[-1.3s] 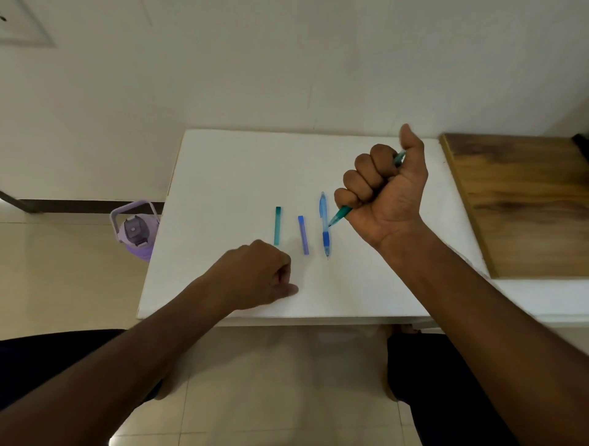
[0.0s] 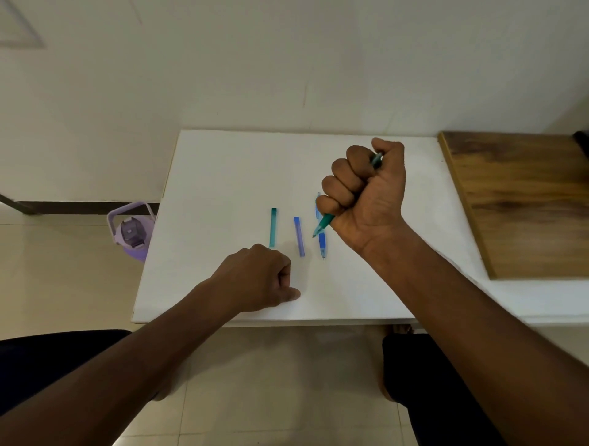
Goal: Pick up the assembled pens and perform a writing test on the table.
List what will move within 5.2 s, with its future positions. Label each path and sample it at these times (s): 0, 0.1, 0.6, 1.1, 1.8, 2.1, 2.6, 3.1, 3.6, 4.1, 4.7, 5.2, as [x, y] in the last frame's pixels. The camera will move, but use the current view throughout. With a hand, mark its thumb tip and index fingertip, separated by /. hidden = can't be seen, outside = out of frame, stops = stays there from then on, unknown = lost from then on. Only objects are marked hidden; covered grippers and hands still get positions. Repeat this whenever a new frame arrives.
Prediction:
green mechanical pen: [349, 194] [349, 195] [362, 196] [355, 199] [354, 199] [353, 199] [354, 199] [357, 199] [357, 199] [357, 198] [356, 200] [367, 194]
left hand: [298, 289]/[279, 285] [299, 289]/[280, 285] [299, 288]/[279, 284] [298, 289]/[280, 285] [299, 289]/[282, 285] [299, 288]/[282, 284] [300, 288]/[283, 284] [302, 289]/[283, 285] [302, 289]/[282, 284] [301, 288]/[282, 284] [301, 288]/[282, 285] [306, 228]/[309, 259]
right hand: [366, 146]/[370, 182] [374, 148]/[370, 185] [389, 152]/[381, 188] [375, 154]/[375, 189] [372, 152]/[377, 190] [372, 151]/[377, 191] [373, 152]/[377, 190] [377, 152]/[382, 190] [375, 146]/[378, 189] [376, 149]/[380, 189] [375, 150]/[379, 190] [398, 142]/[389, 186]

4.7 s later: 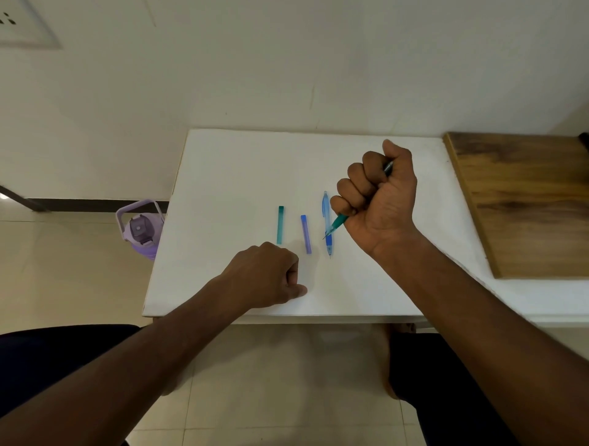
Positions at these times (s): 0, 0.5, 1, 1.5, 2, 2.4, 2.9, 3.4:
green mechanical pen: [360, 198] [371, 192] [384, 188] [376, 181] [363, 209] [343, 224] [335, 224] [337, 225]
left hand: [305, 285]/[286, 282] [310, 226]/[313, 256] [265, 199]/[330, 222] [274, 187]/[316, 213] [252, 162]/[268, 183] [268, 180]/[280, 200] [277, 220]/[270, 231] [276, 236]/[270, 221]
right hand: [379, 149]/[383, 188] [402, 142]/[393, 185] [418, 155]/[406, 183] [394, 158]/[389, 160] [348, 189]/[359, 186] [332, 205]/[348, 206] [327, 206]/[344, 207] [337, 180]/[341, 179]

